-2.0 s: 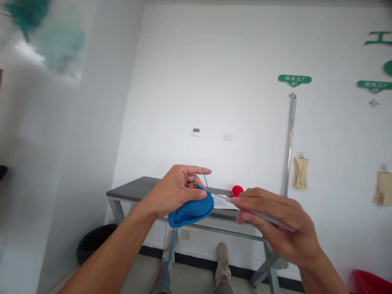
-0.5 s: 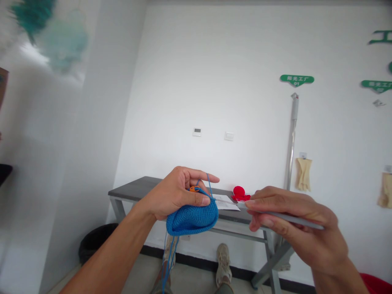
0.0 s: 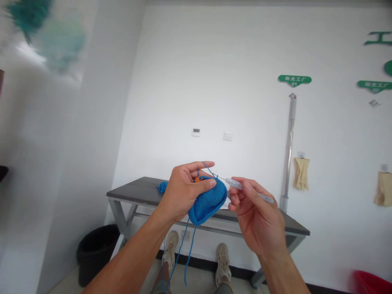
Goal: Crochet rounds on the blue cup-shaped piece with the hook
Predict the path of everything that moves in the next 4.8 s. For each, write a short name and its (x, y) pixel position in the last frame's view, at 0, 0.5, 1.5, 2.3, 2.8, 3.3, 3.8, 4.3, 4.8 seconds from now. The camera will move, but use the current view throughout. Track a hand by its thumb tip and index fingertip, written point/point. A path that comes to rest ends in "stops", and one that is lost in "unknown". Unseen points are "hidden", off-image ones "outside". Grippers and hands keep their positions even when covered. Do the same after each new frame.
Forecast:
blue cup-shaped crochet piece: (208, 203) (216, 205) (217, 206) (218, 194) (215, 188) (208, 192) (204, 194) stops
gray crochet hook: (246, 189) (251, 191) (271, 204) (243, 207) (239, 185) (238, 199) (243, 202) (243, 209) (233, 199)
left hand: (226, 183)/(215, 164) (232, 182)/(219, 165) (230, 182)/(208, 159) (220, 176)/(208, 154) (222, 167)/(210, 152) (224, 171)/(214, 157) (224, 173)/(213, 156) (220, 174)/(209, 155) (213, 178)/(213, 160)
right hand: (244, 182)/(236, 180) (248, 184)/(243, 179) (253, 198)/(250, 190) (230, 197)/(227, 186) (232, 178)/(227, 173) (227, 192)/(227, 179) (230, 197)/(229, 185) (236, 202)/(224, 191) (241, 209)/(224, 197)

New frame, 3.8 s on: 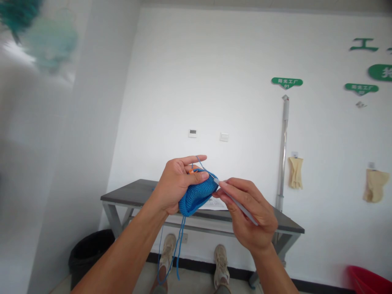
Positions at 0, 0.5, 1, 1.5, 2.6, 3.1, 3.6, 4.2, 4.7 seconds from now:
blue cup-shaped crochet piece: (198, 195) (198, 195) (199, 194) (198, 197) (203, 199) (200, 199) (199, 200) (194, 203) (190, 205)
gray crochet hook: (235, 202) (235, 208) (226, 199) (246, 195) (230, 210) (239, 201) (246, 204) (253, 212) (262, 214)
left hand: (217, 174)/(207, 156) (213, 175)/(203, 156) (207, 178)/(207, 161) (209, 181)/(207, 161) (224, 177)/(210, 160) (219, 176)/(208, 160) (221, 180)/(210, 163) (214, 185)/(211, 171) (210, 191)/(212, 180)
right hand: (224, 197)/(221, 185) (230, 202)/(217, 190) (234, 209)/(217, 198) (241, 188)/(233, 186) (220, 202)/(221, 189) (228, 198)/(227, 187) (232, 201)/(230, 192) (240, 209)/(232, 199) (245, 212)/(237, 202)

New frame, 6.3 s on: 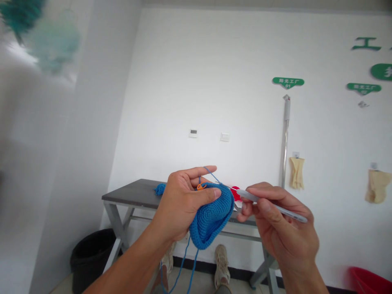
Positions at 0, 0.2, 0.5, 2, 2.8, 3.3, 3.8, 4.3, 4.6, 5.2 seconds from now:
blue cup-shaped crochet piece: (211, 216) (211, 216) (211, 215) (214, 212) (210, 210) (203, 215) (202, 208) (199, 205) (199, 207) (209, 206)
gray crochet hook: (269, 205) (273, 207) (277, 210) (255, 216) (245, 226) (251, 225) (248, 225) (253, 226) (263, 210) (241, 204)
left hand: (233, 191)/(217, 168) (231, 190)/(216, 168) (228, 190)/(215, 167) (229, 188)/(217, 166) (229, 182)/(217, 165) (228, 188)/(214, 166) (219, 184)/(210, 166) (211, 187)/(212, 172) (213, 190)/(214, 177) (220, 185)/(213, 167)
right hand: (261, 201)/(254, 193) (261, 204)/(256, 195) (262, 205)/(256, 195) (237, 206)/(235, 195) (230, 214)/(234, 201) (233, 216)/(234, 204) (240, 215)/(228, 207) (241, 218)/(230, 209) (251, 206)/(245, 201) (233, 193)/(228, 190)

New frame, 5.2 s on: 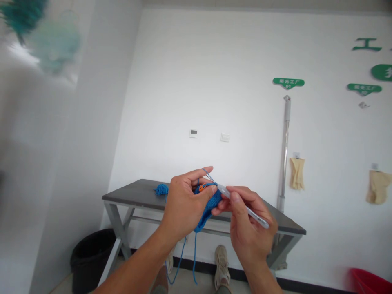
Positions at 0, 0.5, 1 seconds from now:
blue cup-shaped crochet piece: (209, 206) (207, 208) (201, 214)
gray crochet hook: (241, 204) (237, 218) (248, 215)
right hand: (233, 193)/(228, 190) (226, 207)/(225, 195) (234, 211)/(234, 198)

